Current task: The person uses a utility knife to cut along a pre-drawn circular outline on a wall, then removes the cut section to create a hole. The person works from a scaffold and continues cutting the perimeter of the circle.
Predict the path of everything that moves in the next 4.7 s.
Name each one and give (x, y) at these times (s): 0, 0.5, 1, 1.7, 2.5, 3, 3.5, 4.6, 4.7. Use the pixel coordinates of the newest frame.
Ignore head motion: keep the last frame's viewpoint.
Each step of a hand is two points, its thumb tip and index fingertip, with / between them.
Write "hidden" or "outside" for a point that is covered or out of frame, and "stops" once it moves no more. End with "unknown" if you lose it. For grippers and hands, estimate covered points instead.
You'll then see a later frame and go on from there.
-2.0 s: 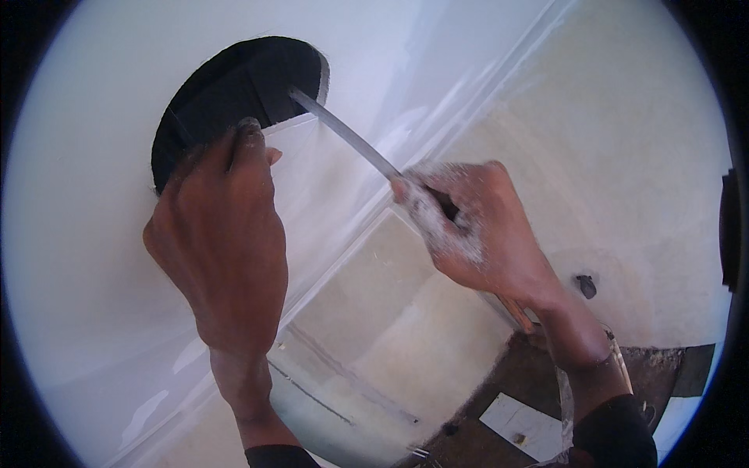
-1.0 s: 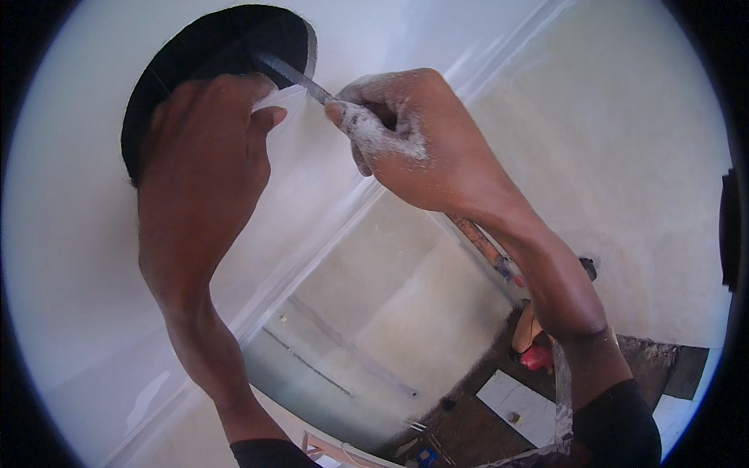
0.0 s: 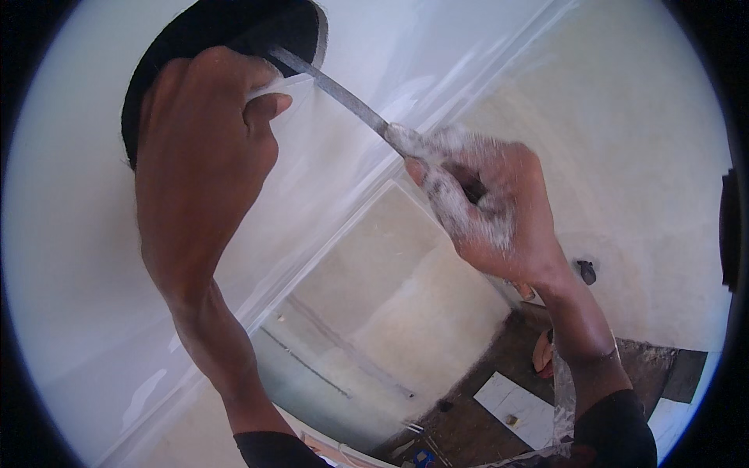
hacksaw blade with orange end: (382, 129) (343, 98) (397, 138) (344, 102) (371, 136) (357, 124) (327, 92) (365, 99) (371, 111)
left hand: (266, 101)/(255, 80) (273, 95)/(262, 71) (280, 97)/(268, 77) (277, 90)/(265, 73) (271, 93)/(264, 76) (273, 89)/(266, 71) (281, 87)/(274, 69) (295, 74)/(285, 58) (294, 76)/(284, 59)
right hand: (425, 168)/(408, 158) (400, 144)/(379, 133) (445, 174)/(420, 148) (397, 137)/(375, 128) (401, 159)/(385, 149) (394, 154)/(380, 145) (377, 129)/(348, 103) (399, 135)/(401, 137) (401, 141)/(406, 147)

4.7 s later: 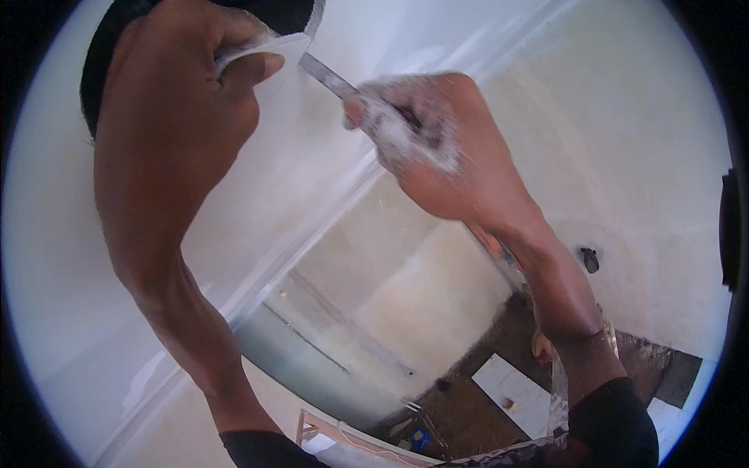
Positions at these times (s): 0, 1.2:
hacksaw blade with orange end: (343, 90) (329, 131)
left hand: (252, 57)/(243, 39) (216, 73)/(207, 60)
right hand: (378, 125)/(386, 131) (326, 152)/(348, 169)

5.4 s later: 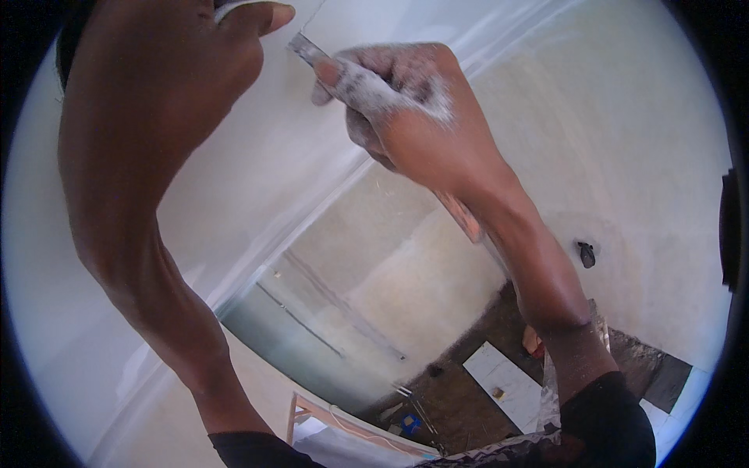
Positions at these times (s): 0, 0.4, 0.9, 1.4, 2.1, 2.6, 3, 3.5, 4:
hacksaw blade with orange end: (312, 55) (329, 59) (336, 89) (347, 95) (348, 109) (355, 102) (320, 68) (372, 115) (352, 99)
left hand: (250, 16)/outside (263, 12)/outside (255, 17)/(231, 1) (259, 18)/(238, 3) (256, 19)/(237, 6) (282, 7)/outside (284, 18)/outside (290, 9)/outside (264, 14)/outside
right hand: (342, 81)/(349, 119) (354, 93)/(354, 111) (373, 115)/(373, 135) (363, 107)/(369, 137) (363, 125)/(363, 159) (360, 117)/(366, 163) (332, 77)/(339, 129) (384, 127)/(391, 170) (381, 138)/(377, 163)

